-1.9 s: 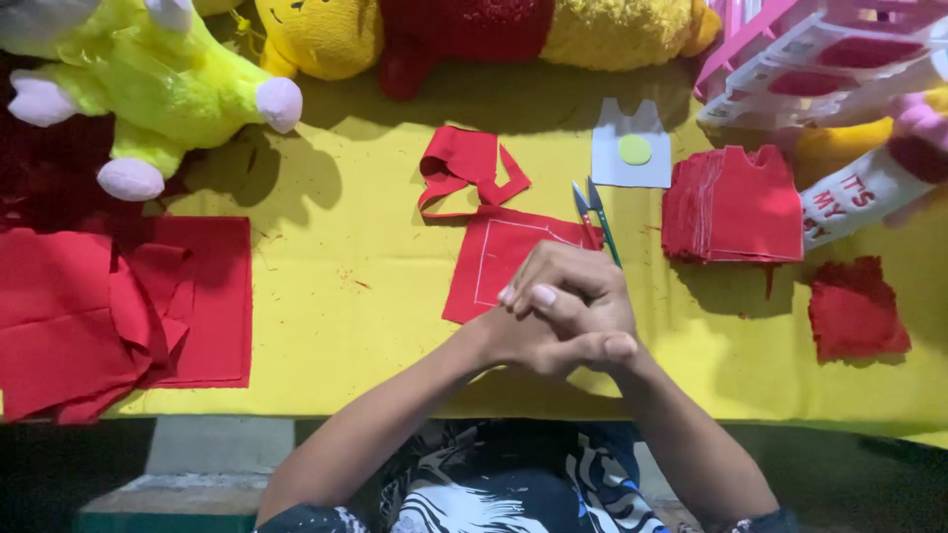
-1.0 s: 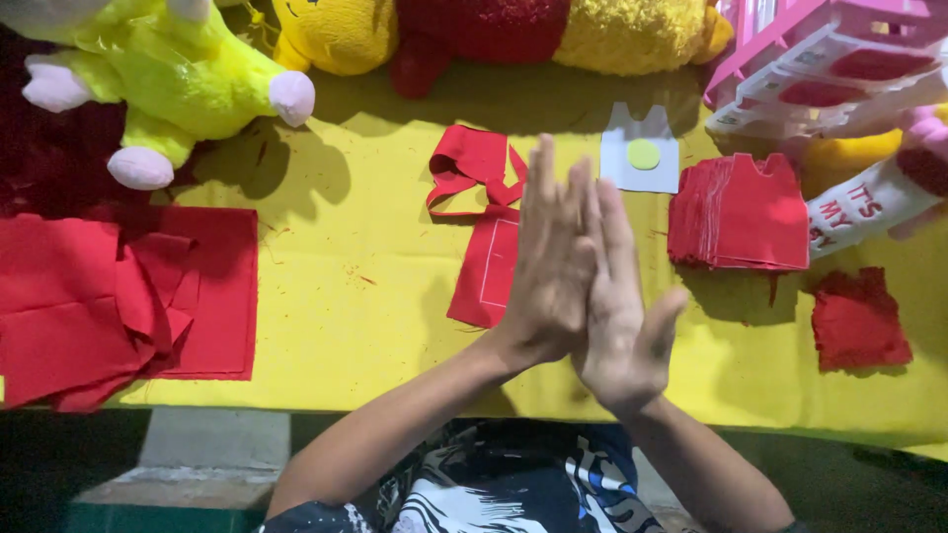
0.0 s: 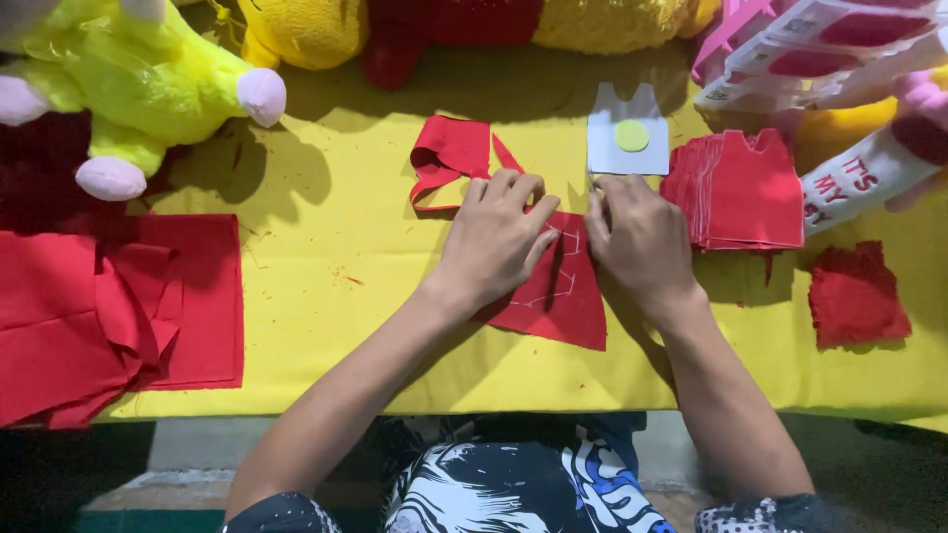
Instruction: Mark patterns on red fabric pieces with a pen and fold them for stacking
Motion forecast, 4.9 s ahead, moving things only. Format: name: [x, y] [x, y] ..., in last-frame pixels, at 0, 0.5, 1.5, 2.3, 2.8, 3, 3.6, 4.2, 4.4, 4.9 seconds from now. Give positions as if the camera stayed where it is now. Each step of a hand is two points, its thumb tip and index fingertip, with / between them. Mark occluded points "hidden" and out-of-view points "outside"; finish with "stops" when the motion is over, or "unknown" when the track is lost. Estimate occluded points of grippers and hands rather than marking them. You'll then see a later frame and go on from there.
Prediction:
red fabric piece with white shirt outline: [545, 289] [527, 295] [525, 253] [524, 244] [518, 241] [521, 237] [525, 229] [520, 216] [525, 211] [518, 190]
thread snips with black blades: hidden [586, 190] [622, 207] [641, 183] [640, 189] [638, 188] [624, 183] [611, 200] [617, 199] [614, 188]
left hand: [550, 235]/[552, 204] [540, 246]/[536, 240] [524, 228]/[525, 217] [517, 216]/[511, 202] [505, 218]/[505, 203] [513, 212]/[507, 199] [514, 209]/[512, 202] [537, 213]/[525, 180] [547, 212]/[527, 190] [522, 199]/[511, 186]
right hand: [593, 201]/[598, 186] [606, 177]/[594, 174] [579, 212]/[574, 201] [595, 180]/[596, 177] [596, 186]/[597, 184] [606, 179]/[602, 199] [600, 187]/[589, 174] [568, 201]/[563, 195] [573, 195]/[570, 193] [601, 192]/[579, 183]

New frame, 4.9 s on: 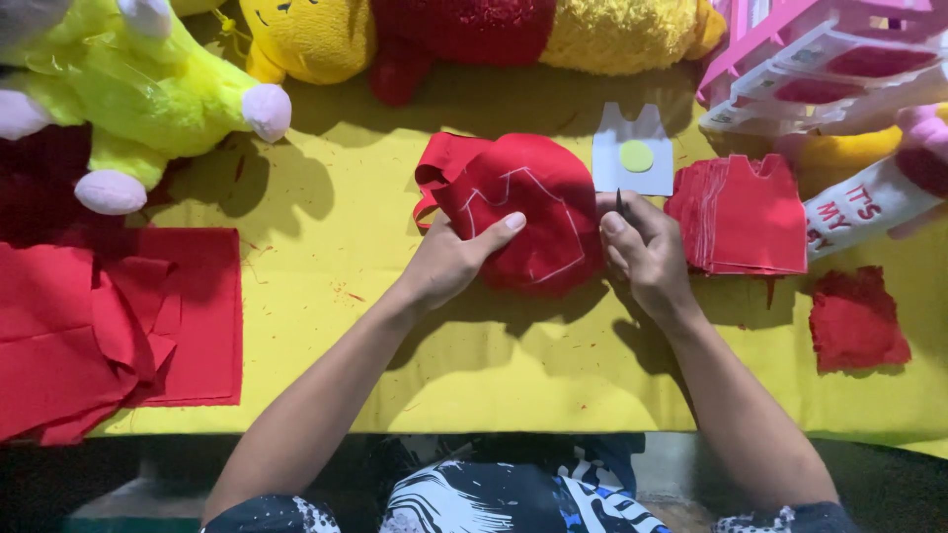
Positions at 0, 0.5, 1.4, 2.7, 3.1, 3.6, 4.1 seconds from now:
red fabric piece with white shirt outline: [529, 216] [529, 211] [522, 222] [507, 194] stops
thread snips with black blades: [622, 212] [618, 233] [633, 213] hidden [578, 233] hidden hidden
left hand: [531, 222]/[519, 206] [525, 228]/[527, 200] [510, 212]/[518, 190] [526, 203]/[515, 203] [509, 192]/[503, 190] [521, 195]/[521, 188] [550, 231]/[532, 191]
right hand: [609, 215]/[586, 204] [572, 242]/[577, 221] [595, 226]/[590, 186] [610, 221]/[579, 209] [590, 237]/[558, 233] [579, 233]/[584, 270] [578, 233]/[587, 270]

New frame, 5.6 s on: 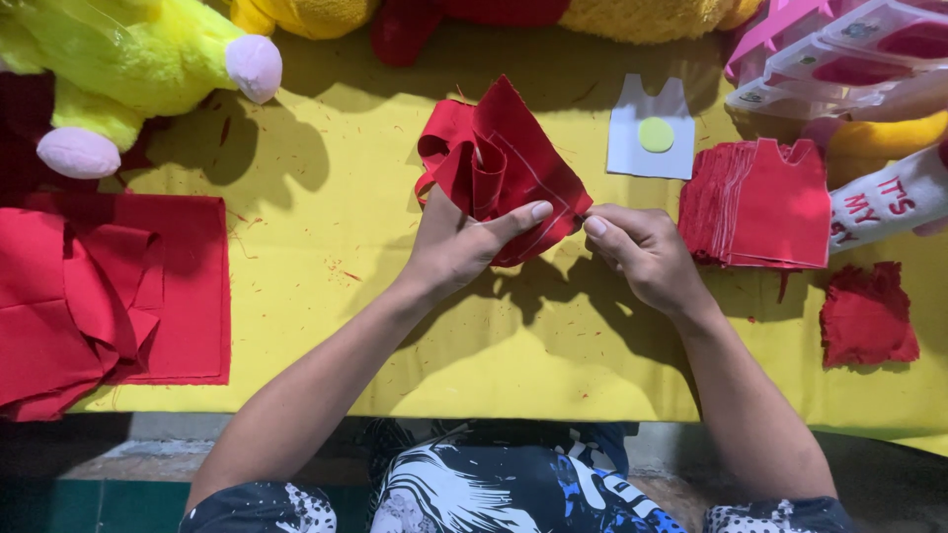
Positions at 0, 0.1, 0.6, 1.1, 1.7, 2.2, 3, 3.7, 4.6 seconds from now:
right hand: [592, 220]/[585, 254] [593, 223]/[572, 240] [590, 224]/[585, 257] [590, 224]/[578, 249] [587, 223]/[597, 262] [588, 223]/[594, 259] [588, 223]/[588, 258] [587, 223]/[595, 261] [586, 220]/[597, 260]

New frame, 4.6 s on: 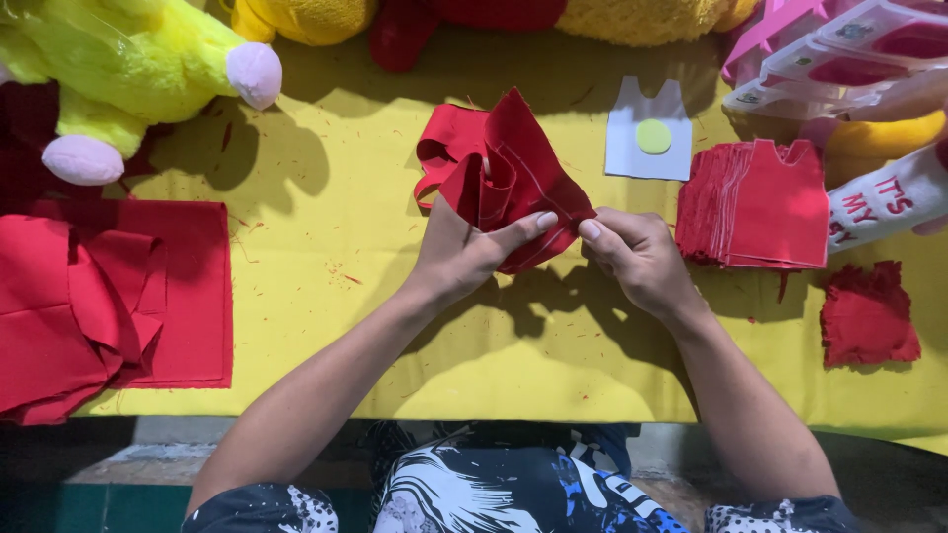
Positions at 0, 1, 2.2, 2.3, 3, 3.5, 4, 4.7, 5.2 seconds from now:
left hand: [557, 221]/[531, 191] [554, 221]/[526, 189] [555, 228]/[531, 202] [559, 230]/[533, 205] [557, 232]/[535, 206] [553, 233]/[532, 212] [560, 221]/[538, 209] [557, 222]/[527, 209] [555, 224]/[529, 210]

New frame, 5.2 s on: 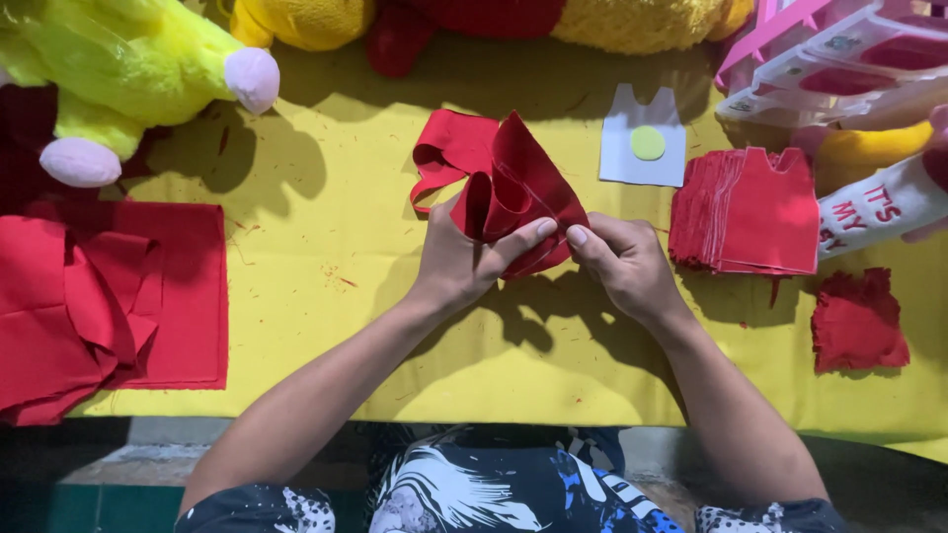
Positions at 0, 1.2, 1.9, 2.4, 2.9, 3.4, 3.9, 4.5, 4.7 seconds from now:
left hand: [545, 229]/[520, 215] [549, 234]/[521, 218] [551, 238]/[521, 223] [552, 241]/[526, 223] [550, 228]/[531, 207] [552, 230]/[535, 207] [547, 215]/[529, 198] stops

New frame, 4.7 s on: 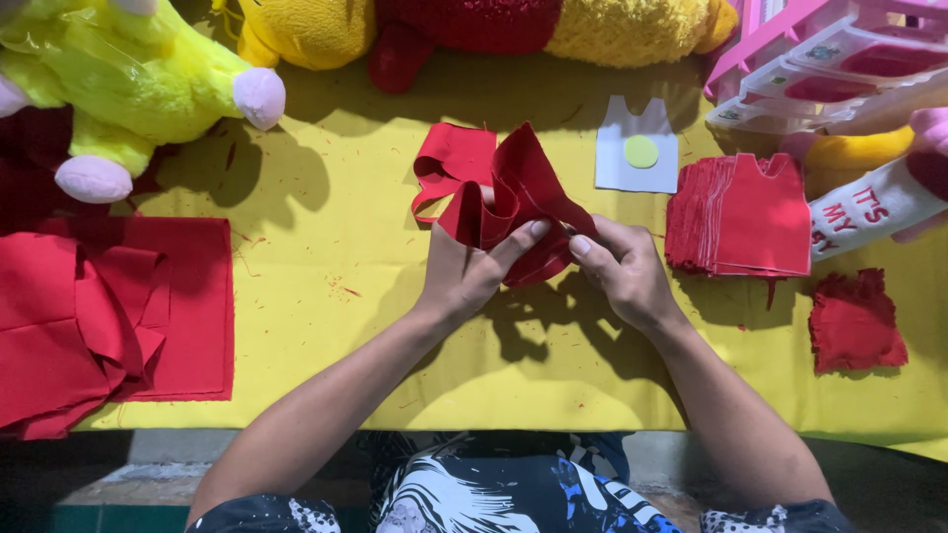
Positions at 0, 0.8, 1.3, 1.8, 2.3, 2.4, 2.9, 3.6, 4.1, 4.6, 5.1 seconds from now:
left hand: [547, 223]/[527, 203] [545, 229]/[525, 205] [552, 226]/[528, 204] [555, 223]/[531, 202] [555, 229]/[534, 207] [558, 223]/[539, 205] [558, 225]/[538, 212] [553, 224]/[538, 227] stops

